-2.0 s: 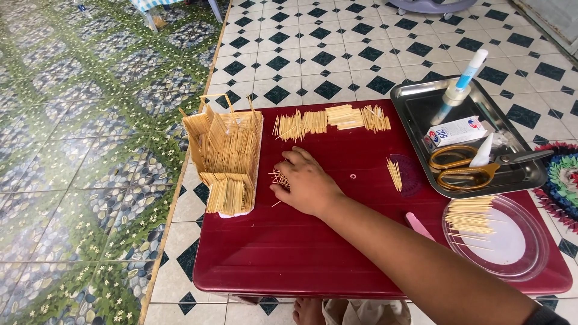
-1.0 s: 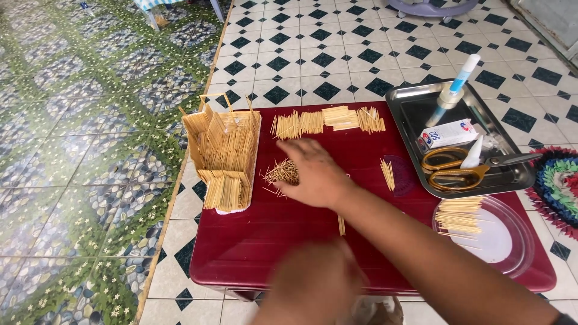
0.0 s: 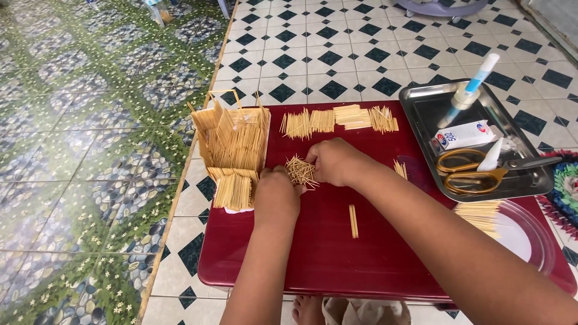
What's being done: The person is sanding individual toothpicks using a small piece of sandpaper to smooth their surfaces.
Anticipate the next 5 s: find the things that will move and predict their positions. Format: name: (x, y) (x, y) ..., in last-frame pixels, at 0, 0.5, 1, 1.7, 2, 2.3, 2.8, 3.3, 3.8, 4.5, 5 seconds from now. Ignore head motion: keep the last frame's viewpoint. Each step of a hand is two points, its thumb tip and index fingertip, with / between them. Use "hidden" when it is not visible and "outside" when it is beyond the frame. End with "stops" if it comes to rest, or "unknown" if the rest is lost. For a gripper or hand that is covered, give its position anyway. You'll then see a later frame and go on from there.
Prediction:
left hand: (303, 189)/(280, 179) (306, 193)/(276, 166) (309, 193)/(281, 164) (305, 186)/(284, 175) (303, 183)/(285, 172) (303, 192)/(279, 167) (299, 195)/(279, 180) (299, 185)/(283, 176) (293, 184)/(282, 173) (311, 207)/(290, 193) (311, 223)/(303, 198)
right hand: (318, 176)/(311, 163) (318, 175)/(310, 162) (316, 190)/(305, 154) (308, 179)/(302, 162) (308, 178)/(302, 164) (308, 178)/(301, 163) (318, 179)/(309, 158) (309, 178)/(303, 161) (310, 174)/(301, 158) (340, 175)/(331, 159) (386, 213)/(374, 200)

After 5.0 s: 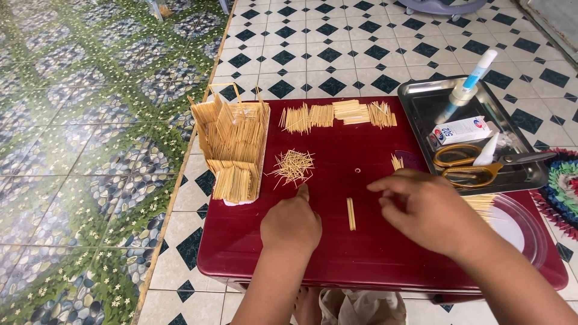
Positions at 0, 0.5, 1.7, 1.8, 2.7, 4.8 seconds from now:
small pink sanding tool: hidden (414, 228) (431, 203) (432, 198) (372, 208) (278, 177)
left hand: (308, 215)/(301, 190) (334, 200)/(325, 185) (332, 184)/(330, 169) (337, 189)/(336, 174) (365, 202)/(367, 202) (260, 170)/(273, 165)
right hand: (383, 204)/(371, 191) (462, 175)/(452, 164) (422, 214)/(439, 217) (428, 210)/(434, 207) (388, 227)/(387, 200) (287, 314)/(276, 290)

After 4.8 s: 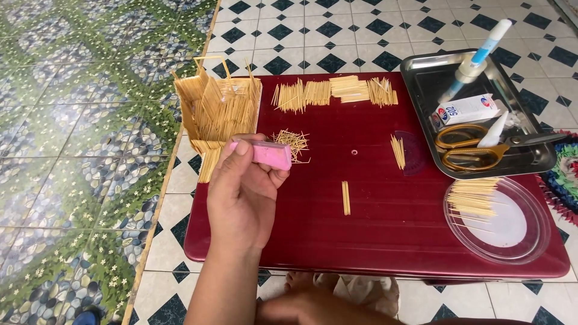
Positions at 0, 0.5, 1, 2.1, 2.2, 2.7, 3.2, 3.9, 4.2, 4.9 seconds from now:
small pink sanding tool: (264, 154) (272, 157) (312, 169) (353, 198) (353, 197) (355, 199) (357, 201) (356, 199) (364, 201) (381, 199)
left hand: (244, 146)/(258, 142) (252, 148)/(267, 142) (302, 158)/(309, 158) (357, 185)/(352, 193) (358, 185)/(353, 193) (360, 186)/(359, 192) (362, 187)/(361, 194) (359, 185)/(358, 194) (369, 193)/(369, 191) (379, 196)/(381, 193)
right hand: (279, 296)/(267, 273) (287, 276)/(279, 239) (333, 278)/(314, 278) (404, 177)/(405, 151) (405, 175)/(408, 155) (401, 175)/(406, 159) (399, 173)/(404, 157) (410, 169)/(410, 147) (418, 190)/(404, 175) (368, 217)/(373, 176)

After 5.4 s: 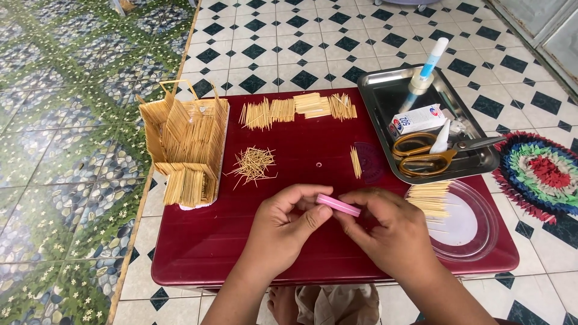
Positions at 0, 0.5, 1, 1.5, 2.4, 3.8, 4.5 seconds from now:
small pink sanding tool: (339, 205) (342, 205) (333, 204) (341, 202) (444, 190) (367, 196) (350, 215)
left hand: (329, 210)/(332, 193) (330, 213)/(333, 190) (323, 203)/(325, 184) (326, 208)/(328, 182) (306, 195)/(310, 181) (328, 201)/(331, 201) (328, 211)/(330, 203)
right hand: (337, 215)/(343, 198) (341, 212)/(351, 189) (343, 212)/(328, 210) (347, 207)/(336, 212) (438, 199)/(437, 194) (353, 199)/(343, 200) (350, 208)/(335, 215)

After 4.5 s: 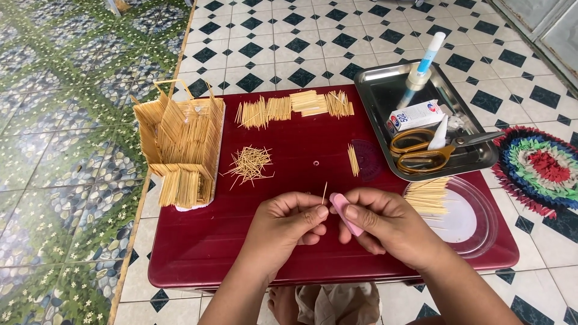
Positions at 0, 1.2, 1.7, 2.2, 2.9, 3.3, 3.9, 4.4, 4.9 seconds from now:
small pink sanding tool: (346, 214) (350, 186) (347, 190) (360, 177) (337, 202) (334, 211) (333, 211) (337, 207) (347, 188)
single toothpick: (323, 200) (331, 217) (330, 218) (331, 222) (323, 205) (332, 213) stops
left hand: (324, 211)/(326, 203) (333, 220)/(337, 219) (332, 219)/(339, 221) (335, 224)/(341, 227) (328, 209)/(329, 215) (335, 222)/(337, 224) (335, 217)/(335, 227) (331, 222)/(328, 226) (331, 224)/(330, 228)
right hand: (346, 207)/(332, 215) (352, 189)/(348, 205) (350, 191)/(347, 209) (361, 179)/(355, 196) (341, 203)/(335, 222) (338, 212)/(335, 227) (336, 212)/(343, 231) (340, 208)/(343, 225) (348, 190)/(349, 210)

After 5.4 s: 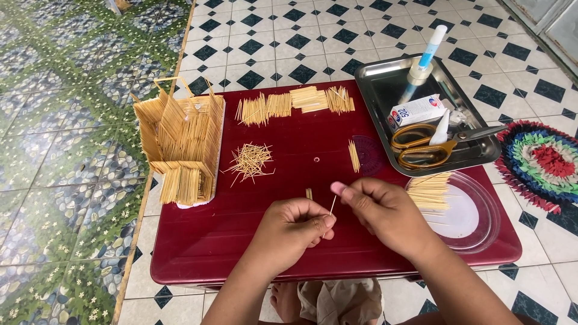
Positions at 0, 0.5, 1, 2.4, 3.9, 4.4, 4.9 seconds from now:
small pink sanding tool: (340, 190) (363, 204) (358, 209) (355, 210) (361, 215) (369, 205) (368, 208)
left hand: (332, 219)/(334, 223) (328, 208)/(329, 211) (335, 211)/(338, 212) (333, 213)/(332, 216) (325, 210)/(327, 216) (260, 174)/(259, 173) (240, 162)/(242, 160)
right hand: (339, 191)/(348, 214) (332, 232)/(337, 180) (327, 240)/(331, 183) (334, 240)/(335, 193) (339, 216)/(339, 210) (349, 207)/(345, 195) (348, 207)/(344, 198)

